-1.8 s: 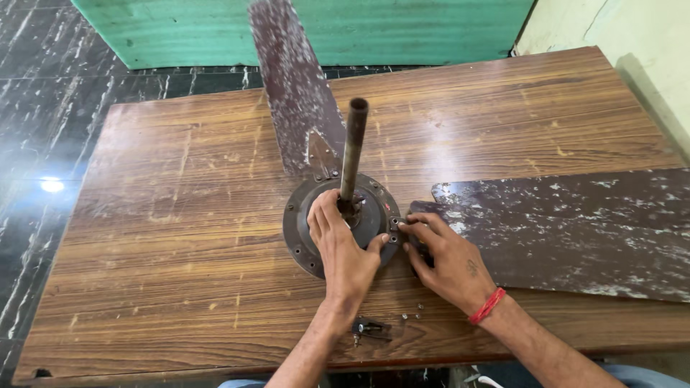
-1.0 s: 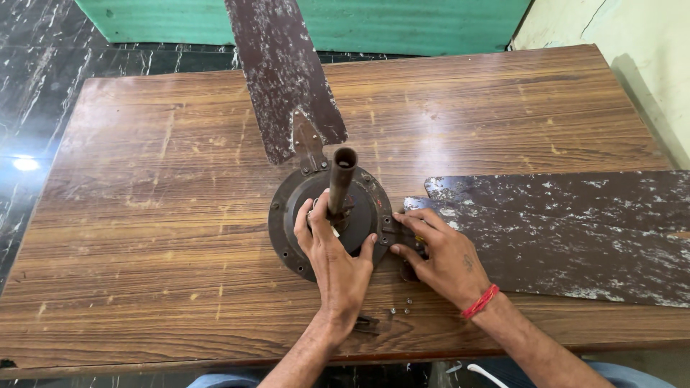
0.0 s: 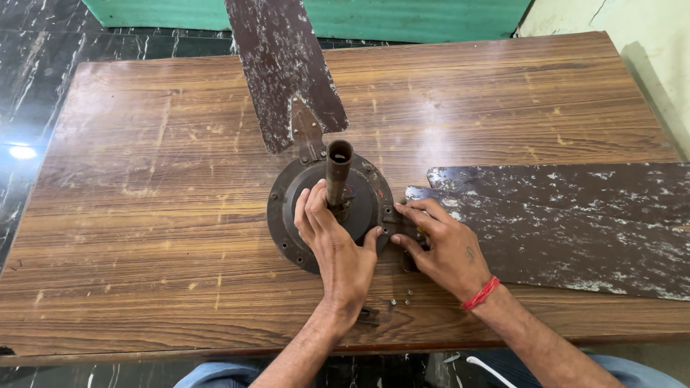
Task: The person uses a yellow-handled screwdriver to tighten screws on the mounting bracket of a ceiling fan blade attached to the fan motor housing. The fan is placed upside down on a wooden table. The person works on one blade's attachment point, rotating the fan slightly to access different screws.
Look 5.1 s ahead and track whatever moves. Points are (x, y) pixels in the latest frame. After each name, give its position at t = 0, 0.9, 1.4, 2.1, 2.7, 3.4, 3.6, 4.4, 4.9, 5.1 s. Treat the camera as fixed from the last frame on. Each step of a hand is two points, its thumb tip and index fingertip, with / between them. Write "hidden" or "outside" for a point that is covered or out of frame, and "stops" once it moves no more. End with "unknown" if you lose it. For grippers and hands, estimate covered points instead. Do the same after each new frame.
yellow-handled screwdriver: (419, 231) (419, 230) (419, 230) (419, 231) (424, 248) (426, 272) (427, 280) (427, 222) (421, 224) (420, 224)
small metal screw: (410, 292) (410, 292) (410, 292) (410, 292) (410, 292) (409, 291) (408, 291) (394, 203) (389, 211) (388, 210)
right hand: (393, 242)/(396, 208) (392, 240)/(397, 207) (391, 240)/(396, 208) (393, 241)/(396, 208) (401, 263)/(398, 250) (420, 297)/(405, 287) (417, 297)/(403, 288) (401, 217)/(390, 199) (397, 219)/(395, 206) (397, 220)/(394, 206)

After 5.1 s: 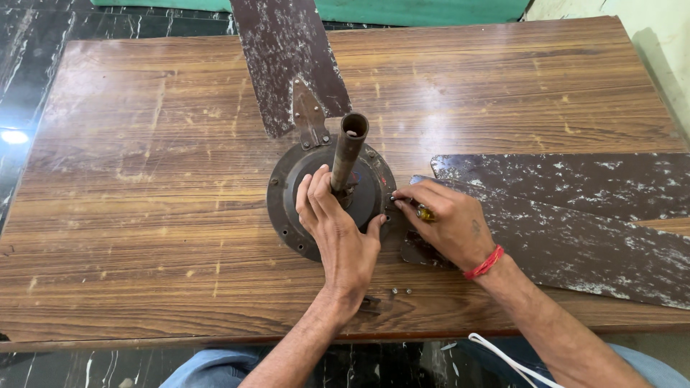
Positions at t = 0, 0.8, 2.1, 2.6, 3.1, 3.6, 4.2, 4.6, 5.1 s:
yellow-handled screwdriver: (424, 212) (421, 215) (457, 193) (445, 195) (440, 184) (426, 179) (417, 183) (414, 185) (412, 186)
right hand: (400, 208)/(397, 194) (397, 207)/(396, 194) (453, 182)/(425, 157) (445, 166)/(436, 155) (435, 179)/(439, 153) (432, 180)/(446, 154) (427, 187)/(433, 168) (425, 189)/(427, 171) (422, 189)/(421, 173)

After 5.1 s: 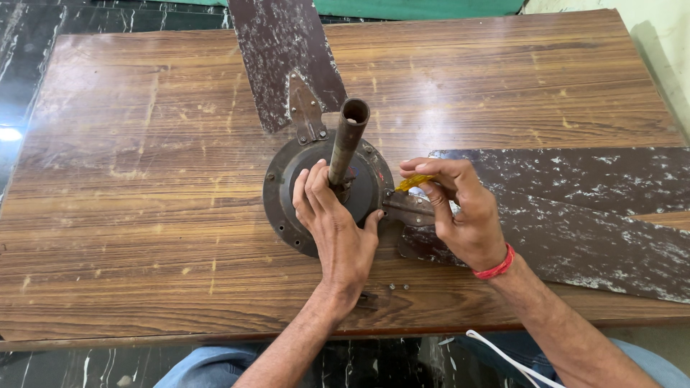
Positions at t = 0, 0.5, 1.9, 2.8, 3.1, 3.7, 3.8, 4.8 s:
worn brown fan blade with bracket: (544, 238) (544, 239) (556, 245) (561, 241) (560, 239) (557, 238) stops
left hand: (381, 212)/(328, 164) (381, 213)/(328, 162) (384, 208)/(322, 151) (397, 224)/(393, 197) (388, 225)/(388, 196) (381, 235)/(389, 194) stops
right hand: (422, 185)/(421, 169) (416, 189)/(424, 162) (417, 166)/(422, 149) (413, 166)/(421, 152) (415, 168)/(422, 151) (418, 165)/(426, 150) (418, 165)/(427, 149) (424, 162)/(430, 154)

